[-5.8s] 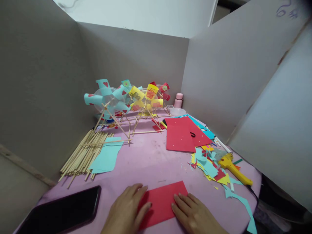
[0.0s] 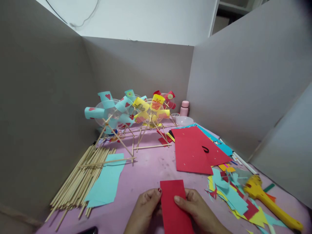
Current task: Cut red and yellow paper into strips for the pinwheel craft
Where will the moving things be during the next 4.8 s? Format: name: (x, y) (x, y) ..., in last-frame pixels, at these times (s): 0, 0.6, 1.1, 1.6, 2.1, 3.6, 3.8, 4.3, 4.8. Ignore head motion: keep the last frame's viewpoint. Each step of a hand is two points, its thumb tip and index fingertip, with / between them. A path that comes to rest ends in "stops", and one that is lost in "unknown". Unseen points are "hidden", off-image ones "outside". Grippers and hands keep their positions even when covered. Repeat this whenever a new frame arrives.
folded red paper: (175, 209) (176, 209) (175, 211) (174, 210) (176, 210) (174, 218) stops
left hand: (163, 188)/(168, 202) (165, 192)/(166, 200) (163, 192)/(164, 201) (164, 192)/(165, 200) (166, 193)/(165, 203) (157, 183)/(164, 201) (164, 190)/(164, 199) stops
right hand: (176, 200)/(167, 198) (176, 199)/(168, 200) (173, 199)/(166, 202) (176, 191)/(168, 197) (180, 183)/(183, 195) (175, 190)/(183, 205) stops

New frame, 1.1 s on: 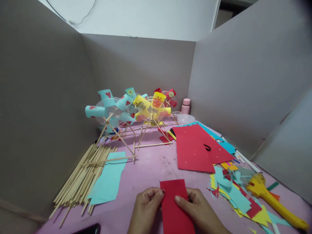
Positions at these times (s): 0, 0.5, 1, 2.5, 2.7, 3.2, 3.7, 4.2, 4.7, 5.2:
folded red paper: (176, 209) (176, 208) (178, 208) (175, 216) stops
left hand: (164, 190)/(166, 199) (165, 191)/(167, 198) (167, 191)/(166, 201) (158, 181)/(165, 199) (165, 188)/(165, 197) (166, 190)/(168, 195) (165, 190)/(165, 202) (164, 189)/(164, 200) (167, 190)/(166, 196) (167, 191)/(165, 193)
right hand: (175, 198)/(168, 200) (178, 189)/(170, 195) (181, 181)/(185, 193) (177, 188)/(184, 203) (177, 189)/(185, 204) (178, 187)/(184, 202) (178, 187)/(184, 202) (177, 189)/(182, 201) (176, 190)/(177, 200) (176, 190)/(177, 197)

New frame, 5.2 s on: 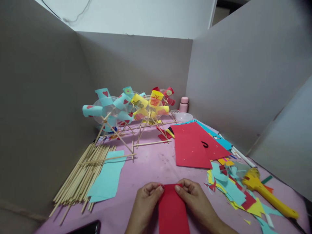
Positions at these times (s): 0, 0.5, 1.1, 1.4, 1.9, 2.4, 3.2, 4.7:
folded red paper: (173, 211) (173, 211) (173, 208) (175, 204) (174, 203) (175, 204) (179, 209) (170, 201)
left hand: (165, 187)/(164, 189) (165, 187)/(164, 189) (165, 185)/(167, 197) (174, 192)/(169, 206) (173, 191)/(169, 205) (174, 193)/(168, 207) (177, 199)/(172, 212) (165, 183)/(169, 189)
right hand: (174, 186)/(175, 193) (174, 188)/(177, 194) (178, 183)/(180, 192) (182, 178)/(183, 186) (177, 181)/(182, 186) (180, 178)/(181, 188) (179, 181)/(181, 191) (177, 181)/(181, 198)

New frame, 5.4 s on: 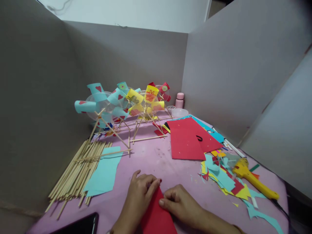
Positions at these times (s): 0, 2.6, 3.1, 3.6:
folded red paper: (157, 216) (177, 167) (170, 175) (151, 190)
right hand: (158, 202)/(170, 213) (178, 164)/(173, 164) (172, 169)/(166, 173) (165, 204)/(160, 215)

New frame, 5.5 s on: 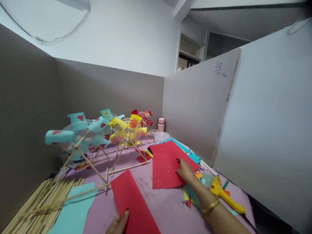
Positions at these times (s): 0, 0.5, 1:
large red paper sheet: (166, 166) (165, 151) (164, 151)
black-handled scissors: (176, 162) (176, 162) (172, 168)
right hand: (175, 166)/(176, 162) (174, 156)/(175, 154) (173, 167)/(174, 163)

